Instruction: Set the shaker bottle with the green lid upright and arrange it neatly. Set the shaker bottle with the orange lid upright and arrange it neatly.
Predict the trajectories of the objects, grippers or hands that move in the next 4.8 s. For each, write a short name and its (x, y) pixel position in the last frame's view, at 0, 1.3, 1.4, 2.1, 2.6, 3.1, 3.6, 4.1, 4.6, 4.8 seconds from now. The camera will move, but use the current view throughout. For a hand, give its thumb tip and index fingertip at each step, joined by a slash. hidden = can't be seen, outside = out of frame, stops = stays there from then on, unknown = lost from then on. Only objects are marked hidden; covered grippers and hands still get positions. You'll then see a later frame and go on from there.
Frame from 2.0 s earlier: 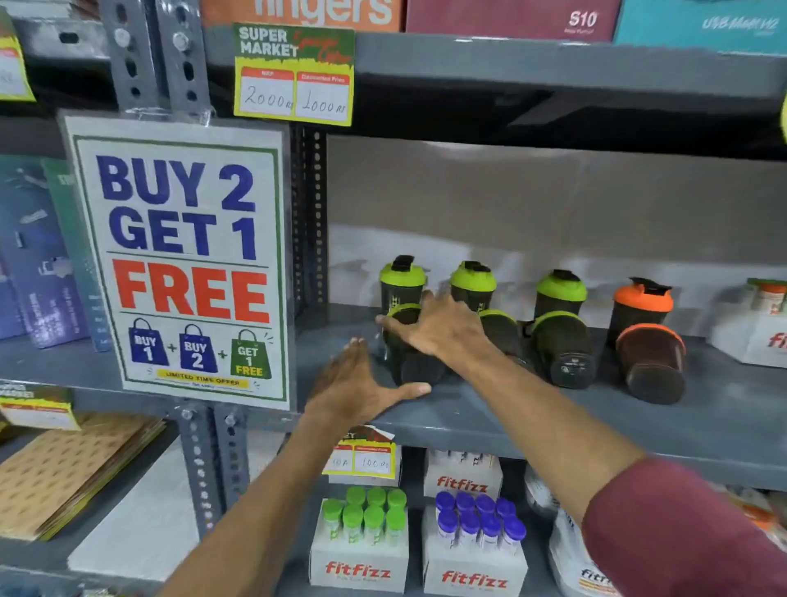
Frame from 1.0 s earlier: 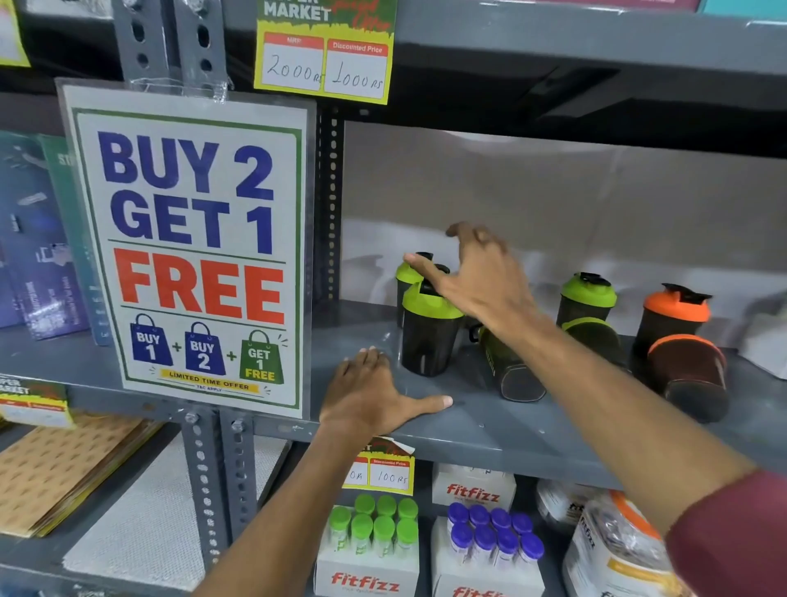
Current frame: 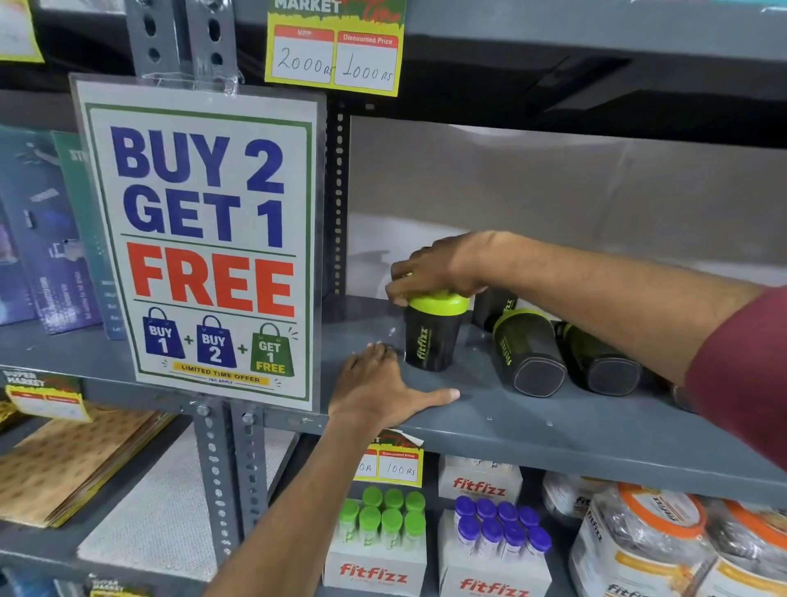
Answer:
black shaker bottle with green lid: (530, 352) (537, 326) (539, 327) (534, 332) (532, 326) stops
black shaker bottle with green lid: (600, 362) (600, 362) (600, 362) (600, 362) (600, 362) (607, 357) (646, 345) (659, 352) stops
left hand: (459, 393)/(390, 347) (546, 408)/(491, 380) (549, 402)/(492, 373) (551, 401)/(495, 376) (551, 406)/(499, 378) (641, 422)/(586, 392) stops
right hand: (467, 279)/(406, 295) (509, 315)/(540, 284) (515, 320)/(548, 286) (524, 281)/(538, 270) (578, 264)/(568, 266) (577, 326)/(600, 320) (623, 346)/(653, 303) (629, 302)/(651, 287) (636, 301)/(659, 290) (645, 304)/(648, 289)

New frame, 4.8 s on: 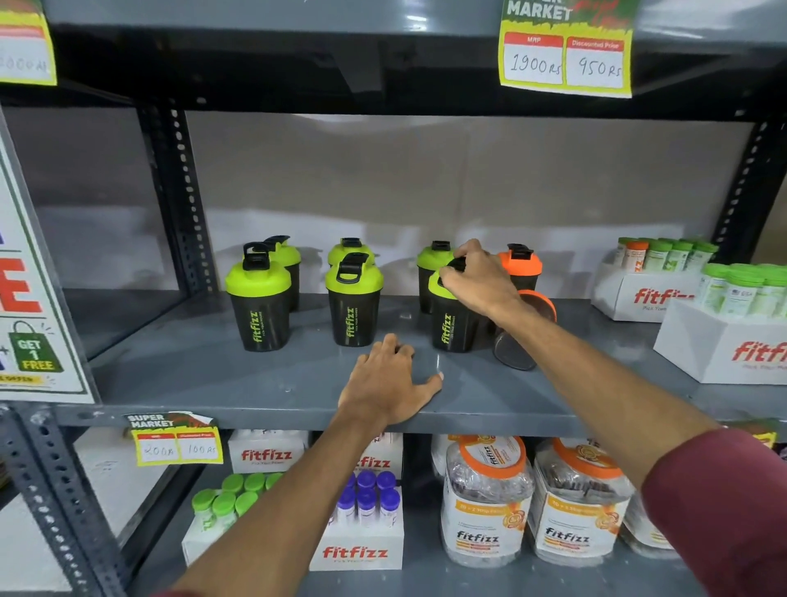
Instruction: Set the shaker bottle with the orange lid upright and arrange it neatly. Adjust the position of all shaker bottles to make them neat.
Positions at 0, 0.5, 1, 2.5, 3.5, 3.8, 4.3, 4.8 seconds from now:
black shaker bottle with green lid: (454, 309) (453, 303) (453, 303) (453, 303) (453, 303) (451, 298) (442, 297) (443, 300)
black shaker bottle with orange lid: (523, 332) (523, 332) (513, 329) (524, 306) (533, 306) (534, 303) (527, 301) (524, 302)
left hand: (440, 374)/(410, 353) (443, 375)/(411, 350) (519, 382)/(484, 359) (537, 382)/(500, 358) (504, 342)/(455, 330) (493, 320)/(413, 312) (464, 327)/(414, 312) (473, 335)/(404, 309)
right hand: (444, 269)/(456, 255) (484, 243)/(479, 245) (506, 296)/(521, 316) (489, 264)/(526, 242) (548, 258)/(590, 252) (502, 320)/(575, 300) (487, 326)/(550, 309) (490, 328)/(567, 309)

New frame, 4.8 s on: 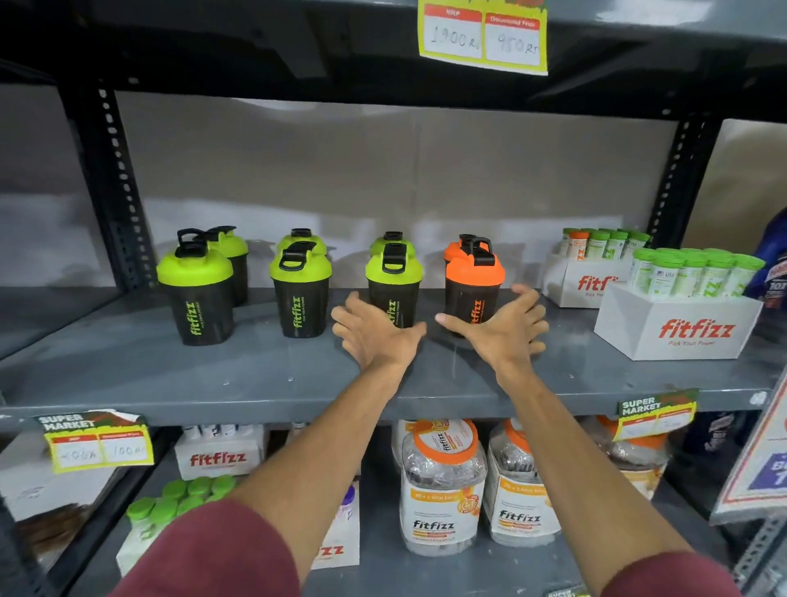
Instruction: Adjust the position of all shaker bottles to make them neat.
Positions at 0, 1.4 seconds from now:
left hand: (423, 322)/(354, 298) (232, 309)/(167, 305)
right hand: (439, 314)/(513, 294) (267, 309)/(336, 300)

